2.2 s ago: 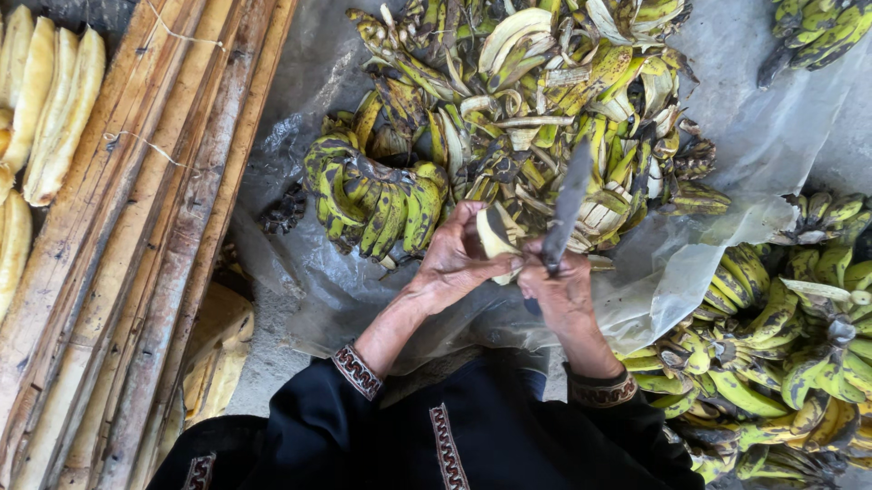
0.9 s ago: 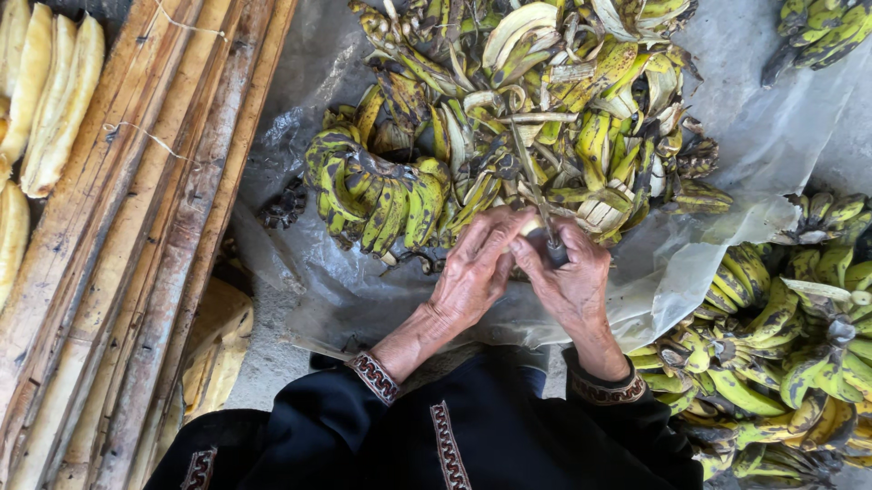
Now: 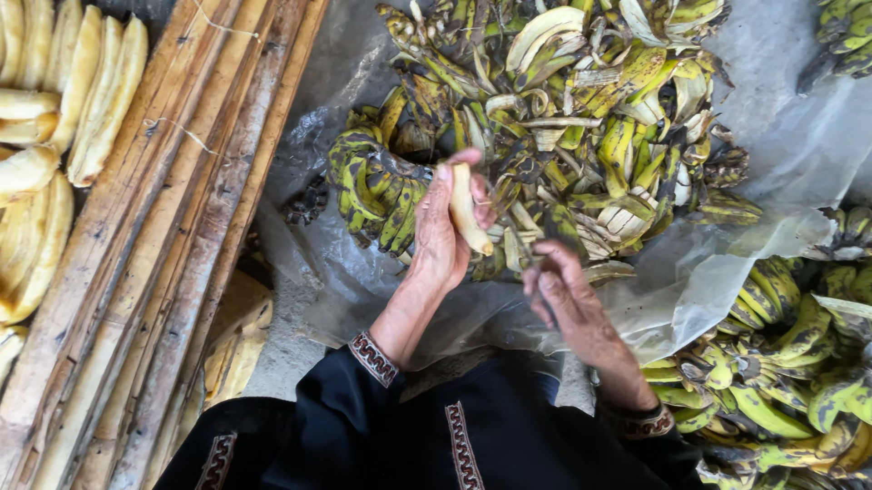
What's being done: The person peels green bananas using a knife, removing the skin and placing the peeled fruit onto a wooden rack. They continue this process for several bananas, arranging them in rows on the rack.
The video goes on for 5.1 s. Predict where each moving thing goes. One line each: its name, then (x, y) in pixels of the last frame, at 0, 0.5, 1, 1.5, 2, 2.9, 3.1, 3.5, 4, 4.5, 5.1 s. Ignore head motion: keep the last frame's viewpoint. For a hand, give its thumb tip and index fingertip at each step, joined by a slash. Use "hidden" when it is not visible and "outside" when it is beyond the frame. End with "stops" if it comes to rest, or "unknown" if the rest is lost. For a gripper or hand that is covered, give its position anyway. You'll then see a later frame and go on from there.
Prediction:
knife with dark handle: (525, 249) (499, 267) (483, 244) (486, 228) (487, 219) (534, 238) (548, 244) (520, 227) (538, 231) (532, 224) (534, 203)
small banana: (467, 211) (460, 206) (478, 220) (497, 233) (504, 237) (483, 225) (368, 158) (223, 107) outside stops
small banana: hidden hidden hidden hidden hidden hidden hidden hidden hidden (475, 196) (515, 229)
left hand: (441, 169)/(474, 159) (421, 161)/(454, 158) (446, 170)/(473, 165) (463, 182)/(491, 182) (468, 197)/(497, 188) (450, 180)/(470, 164) (349, 136)/(334, 86) outside (445, 199)/(458, 187) (487, 209)/(483, 166) (504, 249)/(511, 211)
right hand: (544, 276)/(531, 248) (517, 295)/(506, 269) (508, 278)/(509, 255) (515, 269)/(519, 246) (514, 271)/(525, 246) (540, 273)/(548, 242) (552, 268)/(553, 244) (519, 248)/(520, 222) (527, 259)/(519, 246) (536, 261)/(535, 222) (539, 250)/(553, 215)

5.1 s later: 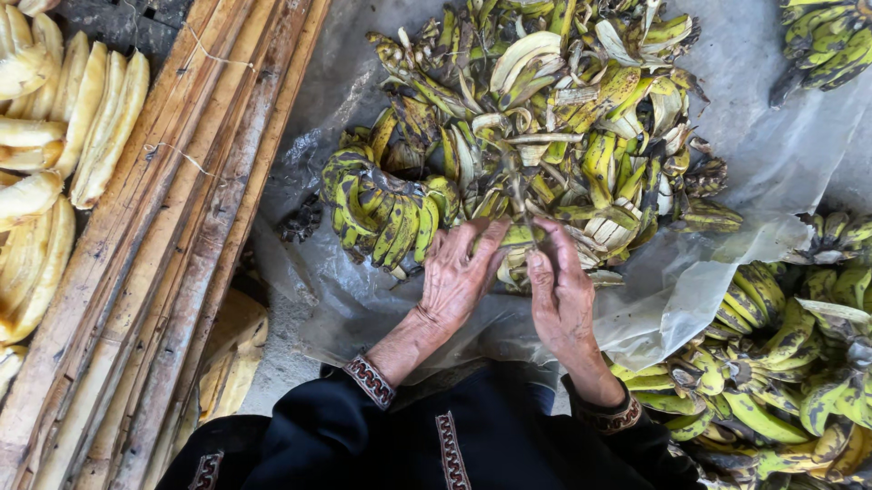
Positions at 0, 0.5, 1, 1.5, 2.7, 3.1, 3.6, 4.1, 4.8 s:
knife with dark handle: (525, 211) (561, 234) (624, 235) (551, 225) (670, 214) (548, 220) (646, 220) (513, 282) (481, 272)
small banana: (510, 237) (490, 236) (457, 206) (505, 242) (490, 246) (503, 265) (480, 246) (462, 235) (481, 249)
left hand: (502, 256)/(504, 220) (511, 246)/(499, 228) (459, 201)/(450, 188) (509, 245)/(506, 230) (497, 245)/(495, 202) (516, 263)/(524, 232) (481, 245)/(477, 220) (421, 192)/(443, 194) (441, 201)/(469, 212)
right hand: (533, 254)/(544, 221) (568, 263)/(555, 259) (590, 268)/(588, 243) (530, 264)/(535, 253) (620, 234)/(619, 234) (528, 261)/(527, 247) (591, 244)/(596, 236) (537, 307)/(523, 286) (520, 300)/(513, 278)

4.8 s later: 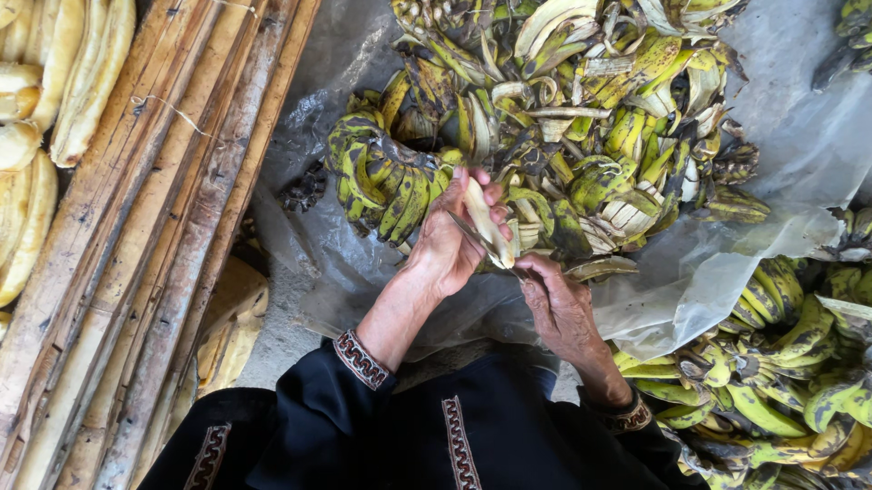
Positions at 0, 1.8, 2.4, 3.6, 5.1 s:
knife with dark handle: (488, 248) (530, 180) (542, 221) (559, 194) (555, 212)
small banana: (486, 222) hidden outside stops
left hand: (454, 168)/(484, 183) outside (438, 168)/(464, 150) (526, 235)/(523, 204) (524, 220)/(528, 187)
right hand: (526, 281)/(521, 257) (552, 225)/(565, 205) (551, 255)/(552, 236) (570, 237)/(576, 209) (549, 242)/(550, 240)

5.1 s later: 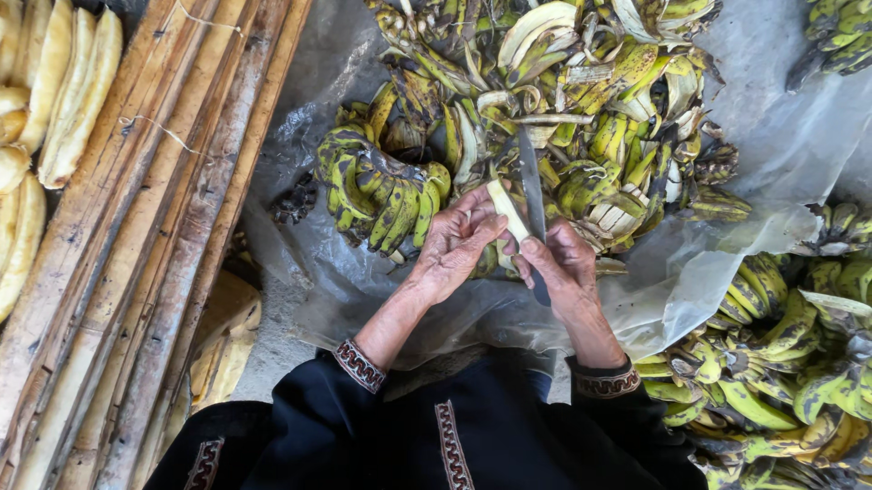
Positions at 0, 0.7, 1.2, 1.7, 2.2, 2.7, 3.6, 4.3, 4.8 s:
knife with dark handle: (533, 211) (576, 197) (663, 194) (498, 257) (481, 245) (477, 221) (504, 205) (523, 196) (522, 214)
small banana: (508, 215) (519, 232) (488, 231) (460, 204) (466, 208) (491, 229) (485, 198) (216, 196) outside
left hand: (503, 220)/(506, 187) (531, 261)/(527, 204) (502, 226)/(502, 187) (427, 162)/(459, 154) (431, 167)/(463, 174) (449, 185)/(481, 197) (475, 205)/(475, 180) (81, 116)/outside (420, 197)/(437, 173)
right hand: (529, 240)/(530, 239) (544, 235)/(540, 228) (598, 217)/(596, 208) (523, 287)/(521, 261) (513, 276)/(511, 250) (515, 268)/(517, 242) (525, 243)/(535, 224) (540, 238)/(551, 212) (540, 254)/(545, 230)

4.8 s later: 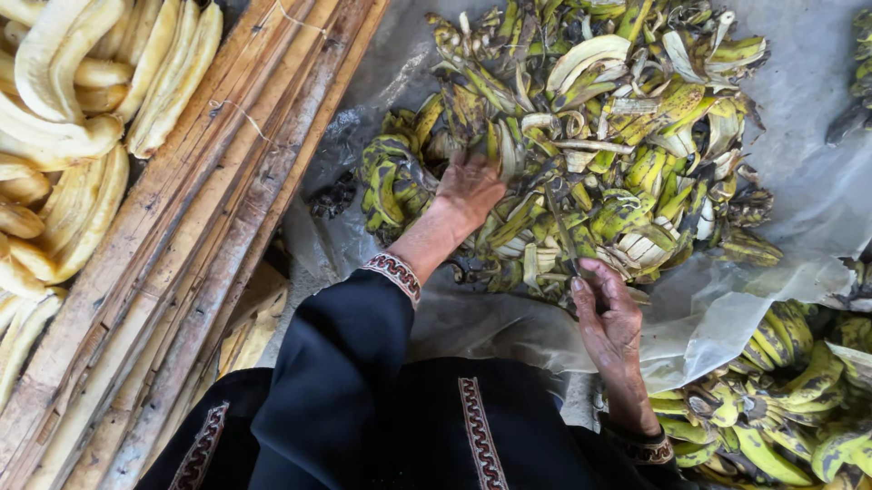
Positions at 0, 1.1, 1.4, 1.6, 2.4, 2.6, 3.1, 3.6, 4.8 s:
knife with dark handle: (565, 242) (590, 245) (589, 249) (583, 240) (645, 270) (711, 280) (604, 245) (665, 243) (552, 278)
small banana: hidden (565, 259) (566, 264) (573, 266) (539, 222) (489, 175) (563, 242) (567, 253) (519, 223)
left hand: (467, 210)/(487, 191) (569, 267)/(570, 238) (572, 272)/(573, 246) (573, 277)/(580, 246) (543, 219)/(546, 217) (494, 173)/(494, 168) (569, 242)/(574, 205) (585, 273)/(587, 219) (490, 173)/(518, 166)
right hand: (577, 283)/(585, 261) (601, 285)/(624, 244) (602, 288)/(630, 249) (601, 282)/(626, 253) (651, 293)/(638, 286) (688, 297)/(676, 289) (582, 268)/(579, 261) (605, 260)/(601, 257) (570, 313)/(564, 282)

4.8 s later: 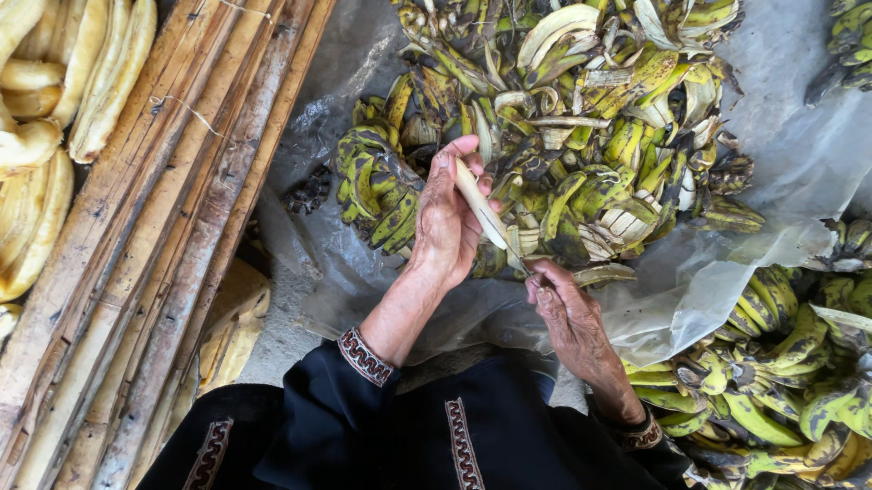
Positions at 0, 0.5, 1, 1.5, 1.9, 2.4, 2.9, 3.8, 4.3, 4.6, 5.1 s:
knife with dark handle: (519, 259) (497, 236) (501, 227) (486, 200) (570, 198) (565, 208) (583, 233) (541, 218) (578, 236) (621, 248) (562, 231)
small banana: (480, 204) (503, 222) (520, 244) (512, 242) (481, 242) hidden hidden hidden hidden hidden hidden
small banana: hidden hidden hidden hidden hidden hidden hidden (528, 234) (535, 262) (478, 205) (522, 239)
left hand: (443, 154)/(474, 144) (473, 168)/(499, 169) (487, 184)/(522, 196) (519, 209)/(519, 202) (499, 221)/(505, 186) (224, 103)/(192, 59) (458, 214)/(461, 204) (513, 251)/(526, 211) (552, 283)/(539, 238) (498, 201)/(504, 204) (541, 252)/(540, 240)
right hand: (539, 292)/(532, 262) (537, 279)/(534, 255) (540, 272)/(544, 247) (537, 263)/(542, 238) (576, 242)/(592, 223) (571, 248)/(586, 226) (581, 254)/(583, 237) (559, 259)/(580, 218) (592, 257)/(584, 258) (629, 267)/(622, 262) (549, 264)/(550, 253)

